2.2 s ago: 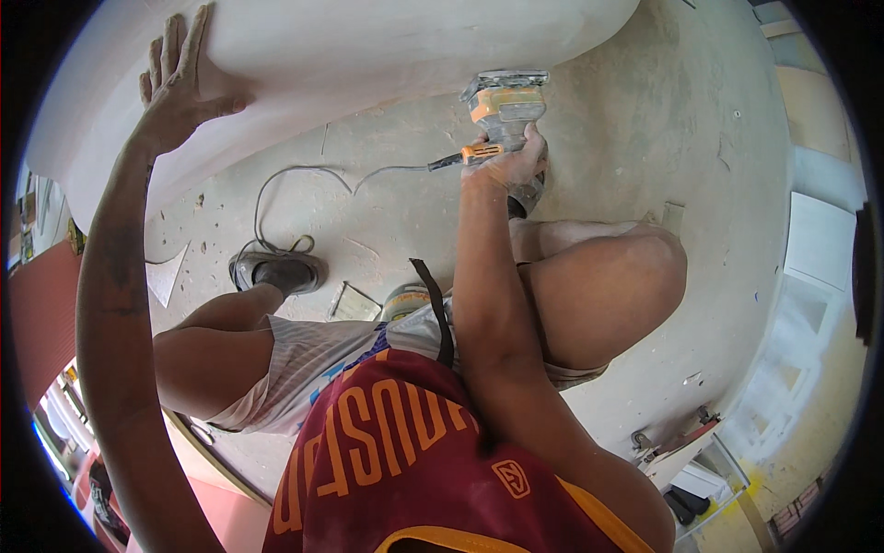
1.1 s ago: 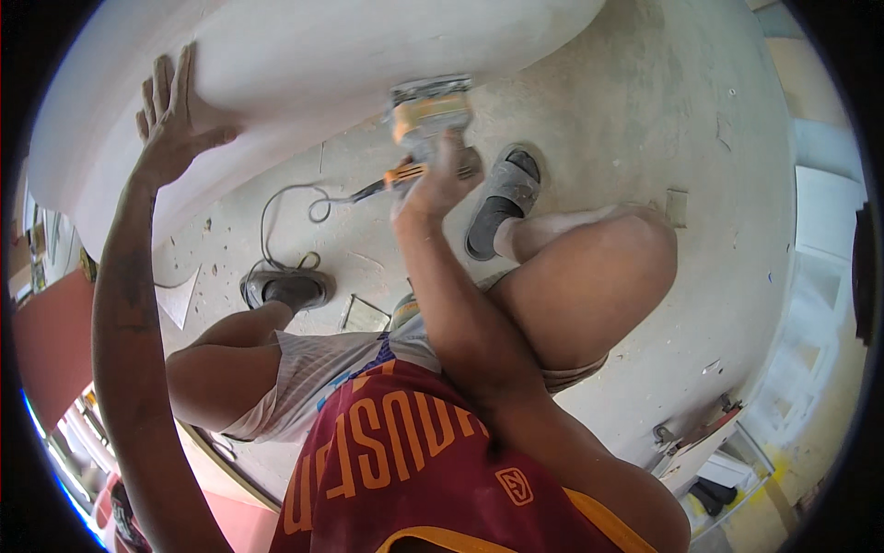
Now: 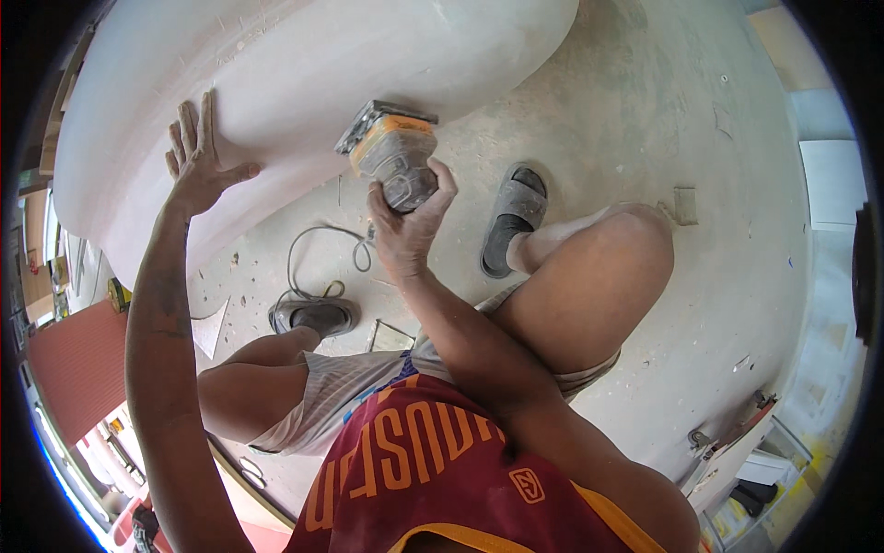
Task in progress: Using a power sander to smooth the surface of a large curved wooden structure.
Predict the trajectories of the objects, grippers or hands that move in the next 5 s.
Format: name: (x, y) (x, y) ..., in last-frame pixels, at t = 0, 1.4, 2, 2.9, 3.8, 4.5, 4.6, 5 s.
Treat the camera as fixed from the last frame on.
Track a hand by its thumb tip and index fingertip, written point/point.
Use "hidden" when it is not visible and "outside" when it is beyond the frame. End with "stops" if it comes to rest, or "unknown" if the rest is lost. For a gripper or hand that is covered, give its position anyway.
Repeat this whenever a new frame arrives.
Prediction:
orange and grey corded power sander: (395, 152) (418, 156) (431, 150) (460, 130) (353, 170) (433, 141) (410, 155) (419, 148)
right hand: (376, 187)/(432, 161) (401, 182)/(454, 170) (416, 175)/(470, 165) (451, 148)/(508, 139) (338, 222)/(371, 179) (430, 166)/(480, 154) (400, 184)/(448, 164) (406, 181)/(450, 160)

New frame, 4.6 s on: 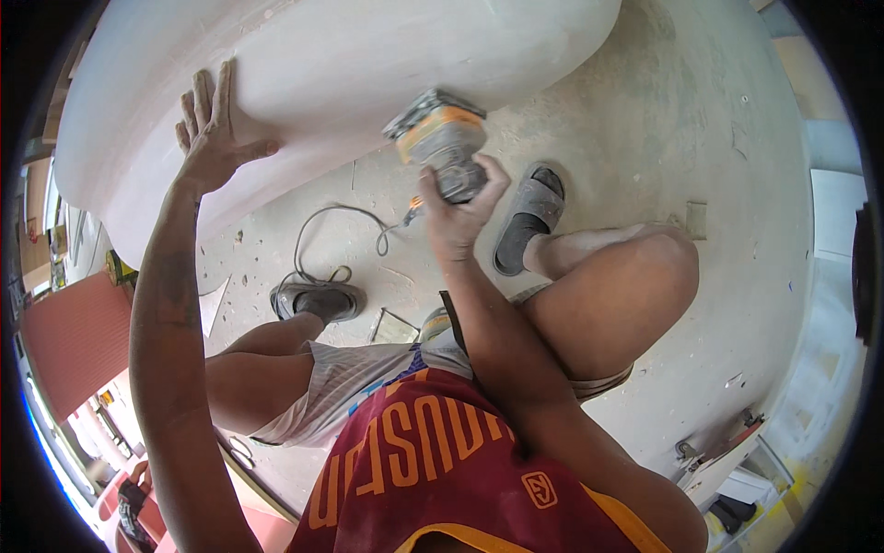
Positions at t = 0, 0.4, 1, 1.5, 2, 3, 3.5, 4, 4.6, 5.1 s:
orange and grey corded power sander: (445, 141) (455, 136) (441, 146) (449, 146) (465, 136) (421, 134) (523, 105) (380, 134) (546, 83) (471, 120)
right hand: (432, 170)/(483, 155) (437, 169)/(487, 151) (425, 179)/(472, 159) (431, 179)/(476, 158) (450, 167)/(499, 151) (398, 171)/(437, 143) (526, 121)/(569, 120) (356, 188)/(381, 138) (560, 93)/(595, 95) (456, 150)/(506, 128)

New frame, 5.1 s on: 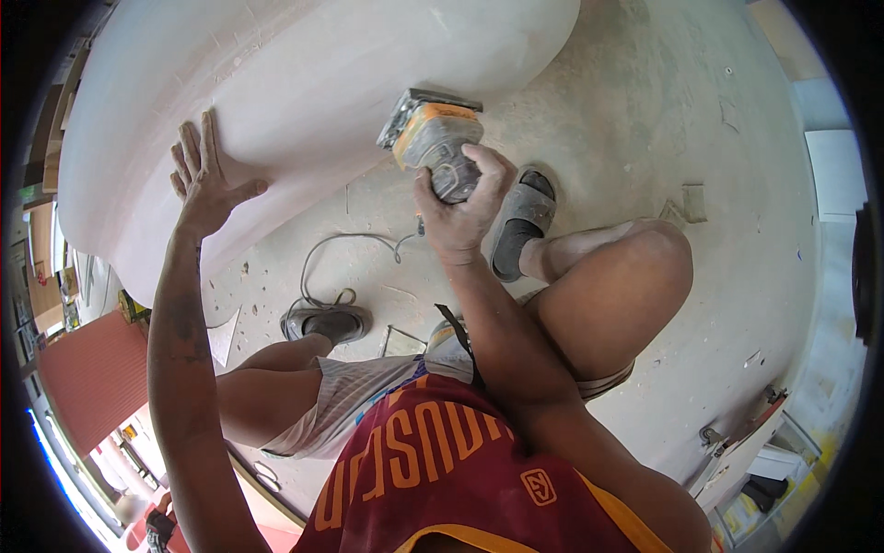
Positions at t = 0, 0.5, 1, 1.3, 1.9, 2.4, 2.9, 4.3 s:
orange and grey corded power sander: (439, 141) (383, 175) (476, 139) (437, 149) (445, 132) (430, 132) (444, 88) (395, 176)
right hand: (430, 172)/(472, 145) (368, 218)/(399, 185) (468, 156)/(514, 152) (430, 177)/(481, 163) (438, 167)/(490, 142) (419, 168)/(469, 133) (441, 107)/(495, 75) (403, 190)/(402, 183)

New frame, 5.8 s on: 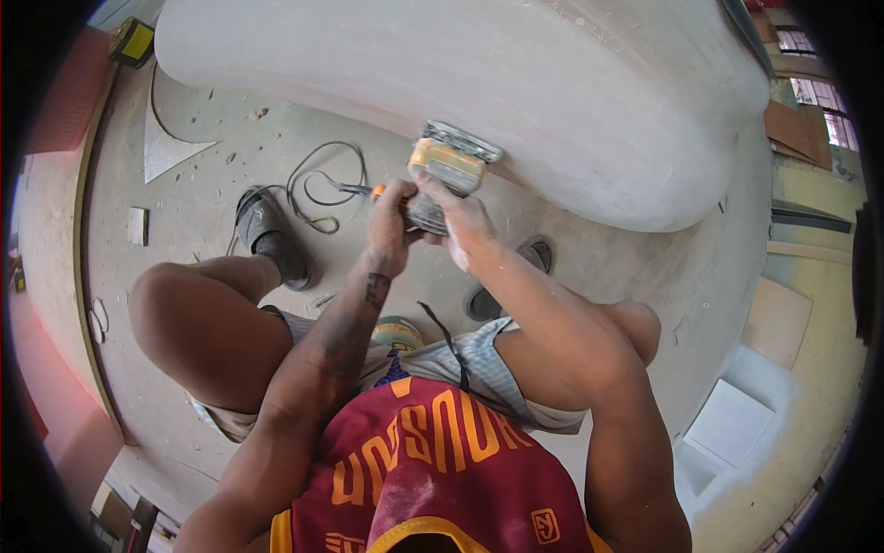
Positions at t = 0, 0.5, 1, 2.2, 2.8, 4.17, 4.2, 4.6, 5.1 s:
orange and grey corded power sander: (445, 171) (522, 202) (508, 193) (517, 199) (465, 174) (521, 215) (518, 212) (461, 188) (483, 200)
left hand: (410, 187)/(422, 191) (492, 217)/(506, 225) (484, 214)/(499, 218) (494, 218)/(509, 225) (437, 191)/(454, 193) (497, 227)/(509, 230) (492, 225)/(505, 227) (434, 195)/(452, 200) (451, 196)/(467, 197)
right hand: (426, 179)/(423, 192) (506, 205)/(496, 217) (496, 198)/(487, 211) (501, 200)/(492, 211) (455, 183)/(447, 192) (508, 221)/(500, 223) (505, 219)/(497, 221) (440, 199)/(440, 197) (461, 217)/(467, 203)

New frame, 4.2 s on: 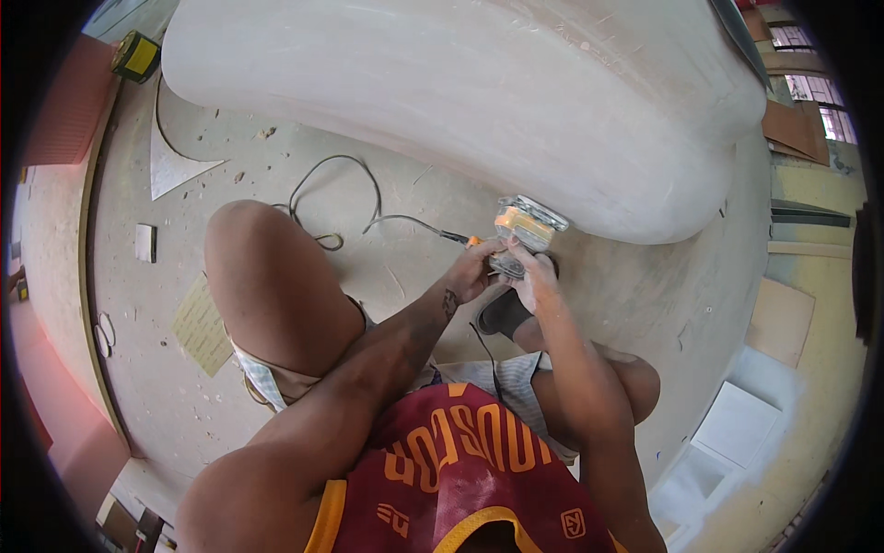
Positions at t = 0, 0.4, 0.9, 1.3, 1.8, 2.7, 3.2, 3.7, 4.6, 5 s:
orange and grey corded power sander: (524, 229) (467, 207) (488, 218) (373, 177) (511, 234) (331, 158) (486, 217) (563, 260) (435, 178) (412, 175)
left hand: (499, 243)/(511, 244) (442, 214)/(459, 219) (457, 214)/(473, 214) (349, 177)/(356, 177) (488, 222)/(496, 226) (306, 160)/(315, 159) (456, 213)/(463, 215) (540, 254)/(542, 266) (402, 190)/(409, 197) (381, 183)/(396, 194)
right hand: (511, 237)/(503, 239) (447, 218)/(448, 216) (468, 235)/(474, 221) (354, 199)/(360, 181) (494, 247)/(501, 224) (314, 178)/(319, 160) (469, 235)/(475, 214) (550, 275)/(550, 264) (424, 202)/(419, 190) (399, 197)/(395, 190)

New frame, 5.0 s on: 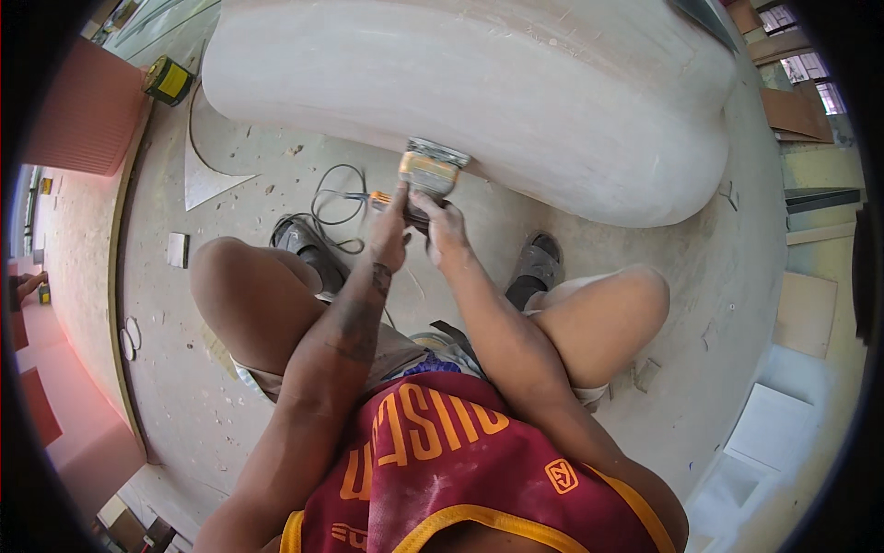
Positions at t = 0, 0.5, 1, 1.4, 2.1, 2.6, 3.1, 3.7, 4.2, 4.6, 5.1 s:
orange and grey corded power sander: (428, 176) (494, 188) (378, 130) (519, 171) (342, 105) (490, 81) (599, 69) (617, 46) (548, 67) (483, 66) (483, 70)
left hand: (400, 183)/(415, 195) (467, 200)/(482, 206) (350, 142)/(344, 141) (541, 200)/(489, 164) (314, 118)/(313, 121) (443, 207)/(419, 150) (489, 112)/outside (601, 92)/outside (559, 158)/(553, 95) (542, 152)/(517, 110) (541, 160)/(518, 119)
right hand: (417, 194)/(414, 190) (494, 204)/(488, 201) (394, 137)/(372, 145) (549, 187)/(516, 174) (335, 112)/(328, 122) (477, 117)/(462, 102) (579, 100)/(556, 61) (588, 72)/(627, 56) (535, 139)/(609, 79) (520, 127)/(586, 78) (520, 120)/(581, 82)

